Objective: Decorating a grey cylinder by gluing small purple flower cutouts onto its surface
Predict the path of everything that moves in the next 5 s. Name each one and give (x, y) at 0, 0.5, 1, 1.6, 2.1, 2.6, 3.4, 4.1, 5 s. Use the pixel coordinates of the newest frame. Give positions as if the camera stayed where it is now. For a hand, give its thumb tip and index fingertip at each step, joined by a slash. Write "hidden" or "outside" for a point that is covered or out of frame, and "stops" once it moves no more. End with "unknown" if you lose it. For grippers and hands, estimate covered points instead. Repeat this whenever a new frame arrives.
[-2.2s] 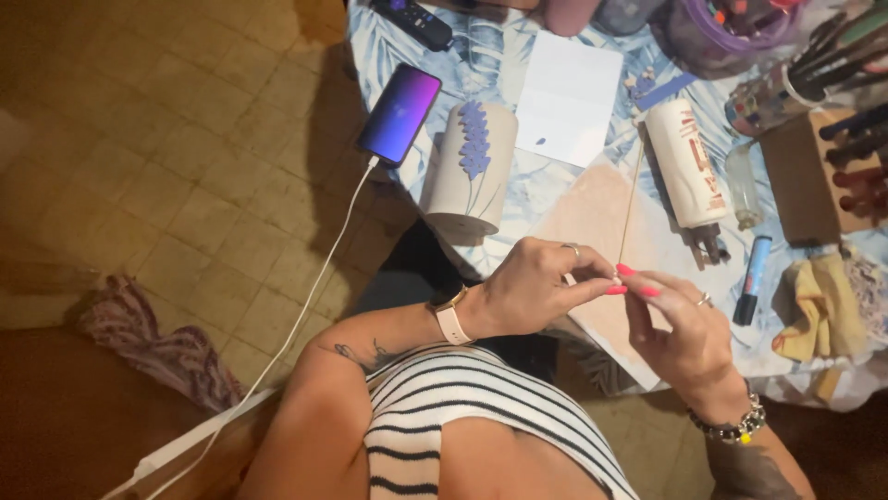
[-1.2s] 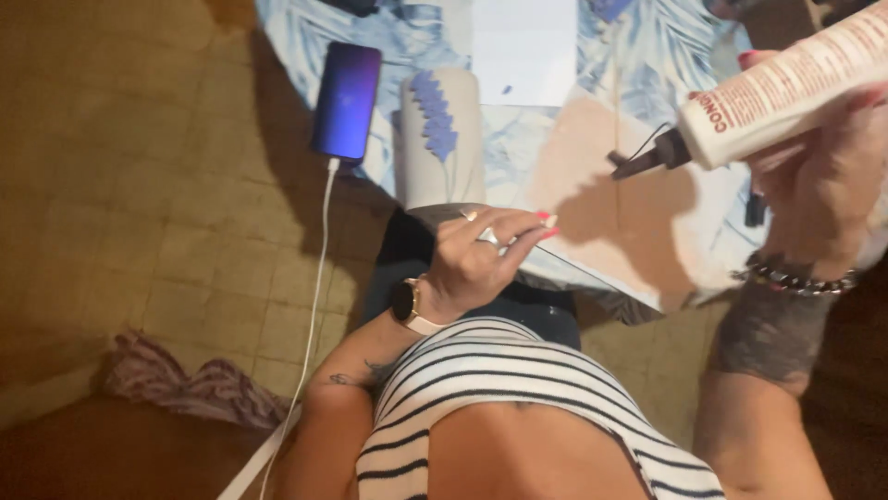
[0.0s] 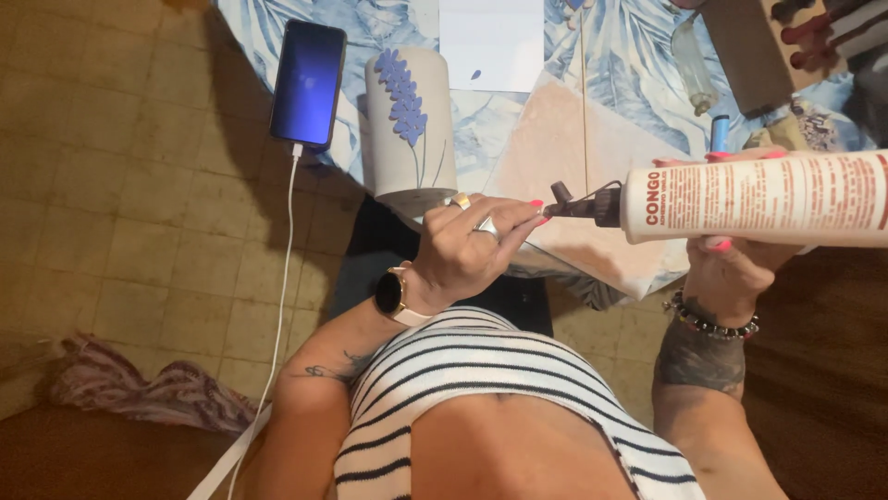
white glue bottle with dark nozzle: (749, 199) (745, 206) (744, 207) (744, 209) (749, 92) (625, 40) stops
small purple petal cutout: (541, 211) (540, 212) (541, 212) (544, 214) (568, 223) (464, 219) (384, 154) (365, 118) (382, 125)
left hand: (538, 213)/(531, 212) (540, 212)/(534, 214) (537, 214)/(535, 215) (542, 215)/(537, 216) (567, 227)/(553, 224) (457, 218)/(452, 227) (389, 170)/(398, 185) (387, 183)/(356, 131) (399, 188)/(373, 125)
right hand: (716, 210)/(771, 145) (710, 179)/(741, 128) (700, 157)/(709, 125) (684, 137)/(675, 131) (674, 115)/(661, 134) (619, 74)/(649, 34) (410, 176)/(412, 172) (395, 139)/(395, 137) (413, 166)/(412, 158)

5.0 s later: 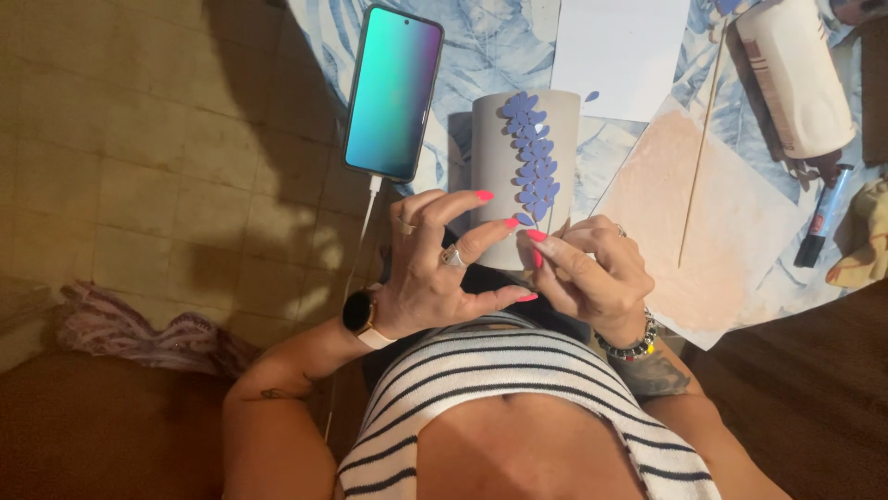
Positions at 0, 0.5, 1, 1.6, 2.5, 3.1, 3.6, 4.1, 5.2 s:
small purple petal cutout: (591, 96) (591, 96) (591, 96) (591, 96) (591, 96) (591, 96) (591, 96) (591, 96) (691, 319)
left hand: (532, 292)/(516, 224) (532, 286)/(517, 221) (532, 285)/(516, 218) (527, 281)/(508, 219) (522, 279)/(508, 219) (525, 279)/(511, 217) (528, 280)/(512, 218) (530, 319)/(516, 264) (742, 417)/(744, 393)
right hand: (540, 252)/(541, 245) (542, 247)/(541, 239) (540, 251)/(543, 241) (554, 244)/(546, 234) (548, 251)/(543, 241) (548, 246)/(539, 236) (567, 250)/(560, 242) (644, 120)/(637, 98) (766, 434)/(774, 425)

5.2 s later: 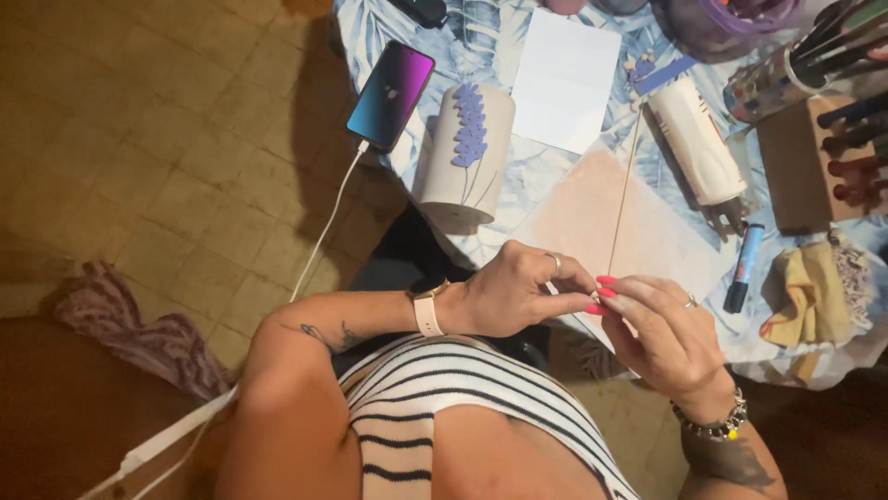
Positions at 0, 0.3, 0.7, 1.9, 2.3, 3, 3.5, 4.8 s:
white glue bottle with dark nozzle: (698, 144) (698, 144) (689, 134) (778, 300) (776, 298) (769, 302) (768, 306) (768, 163)
small purple petal cutout: (597, 296) (594, 291) (568, 279) (583, 257) (580, 257) (580, 260) (580, 261) (583, 272)
left hand: (591, 306)/(596, 290) (593, 295)/(594, 288) (569, 289)/(567, 276) (589, 258)/(582, 256) (583, 257)/(577, 255) (581, 249)/(571, 258) (576, 249)/(571, 257) (586, 278)/(573, 272)
right hand: (601, 306)/(604, 292) (600, 290)/(606, 294) (684, 149)/(733, 135) (811, 341)/(879, 283) (807, 347)/(837, 259) (797, 337)/(804, 263) (791, 341)/(800, 267) (731, 168)/(777, 153)

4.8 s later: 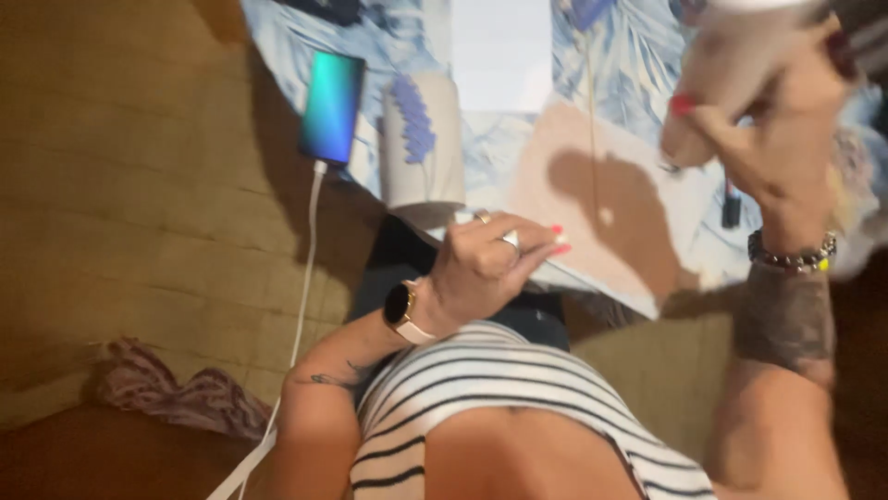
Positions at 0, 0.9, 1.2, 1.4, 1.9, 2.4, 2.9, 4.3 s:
white glue bottle with dark nozzle: (728, 72) (655, 86) stops
small purple petal cutout: (562, 239) (499, 236) (483, 227) (474, 218) (453, 158) (433, 158) stops
left hand: (563, 246)/(549, 244) (491, 239)/(500, 241) (474, 231)/(485, 229) (462, 221)/(477, 222) (410, 190)/(406, 175) (410, 174)/(402, 153) (408, 176)/(408, 147) (410, 180)/(409, 147)
right hand: (688, 91)/(731, 62) (506, 242)/(504, 229) (501, 235)/(493, 224) (497, 233)/(490, 220) (455, 155)/(459, 148) (440, 151)/(436, 150) (435, 152)/(432, 149) (437, 152)/(440, 144)

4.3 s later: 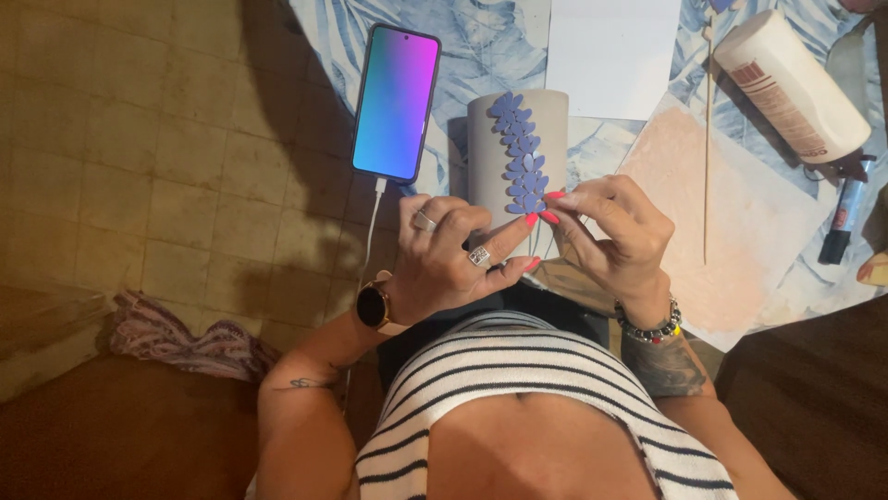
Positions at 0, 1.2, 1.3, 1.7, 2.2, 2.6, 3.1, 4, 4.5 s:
right hand: (549, 206)/(557, 200) (546, 207)/(556, 203) (546, 208)/(559, 203) (563, 216)/(564, 211) (558, 267)/(541, 203) (559, 263)/(541, 199) (560, 251)/(565, 213) (533, 269)/(551, 209) (540, 269)/(553, 210)

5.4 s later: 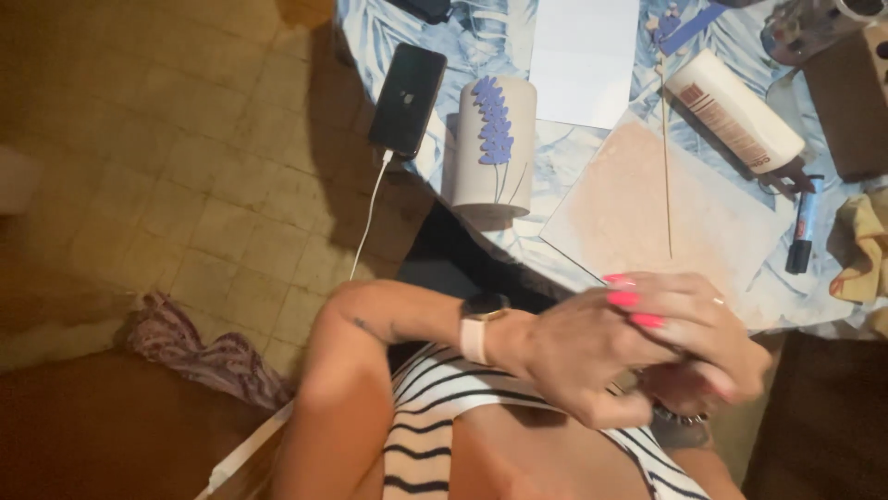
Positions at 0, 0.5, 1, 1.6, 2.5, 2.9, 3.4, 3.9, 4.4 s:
grey cylinder with purple flower design: (494, 149) (494, 149) (494, 149) (494, 149) (494, 149) (494, 149) (494, 149) (521, 161) (526, 162)
small purple petal cutout: (486, 160) (486, 160) (486, 160) (486, 160) (486, 160) (486, 160) (486, 160) (516, 204) (518, 196)
small purple petal cutout: (504, 158) (504, 158) (504, 158) (504, 158) (504, 158) (504, 158) (504, 158) (536, 201) (536, 195)
left hand: (646, 395)/(716, 375) (707, 457)/(759, 407) (658, 409)/(636, 344) (624, 455)/(639, 387) (565, 412)/(656, 309) (572, 435)/(645, 252) (449, 156)/(445, 120) (492, 180)/(482, 122) (508, 184)/(494, 116)
right hand: (712, 383)/(640, 324) (797, 395)/(748, 380) (749, 283)/(745, 256) (620, 423)/(551, 367) (617, 398)/(625, 355) (666, 286)/(715, 198) (559, 152)/(564, 124) (575, 160)/(573, 119) (577, 164)/(577, 127)

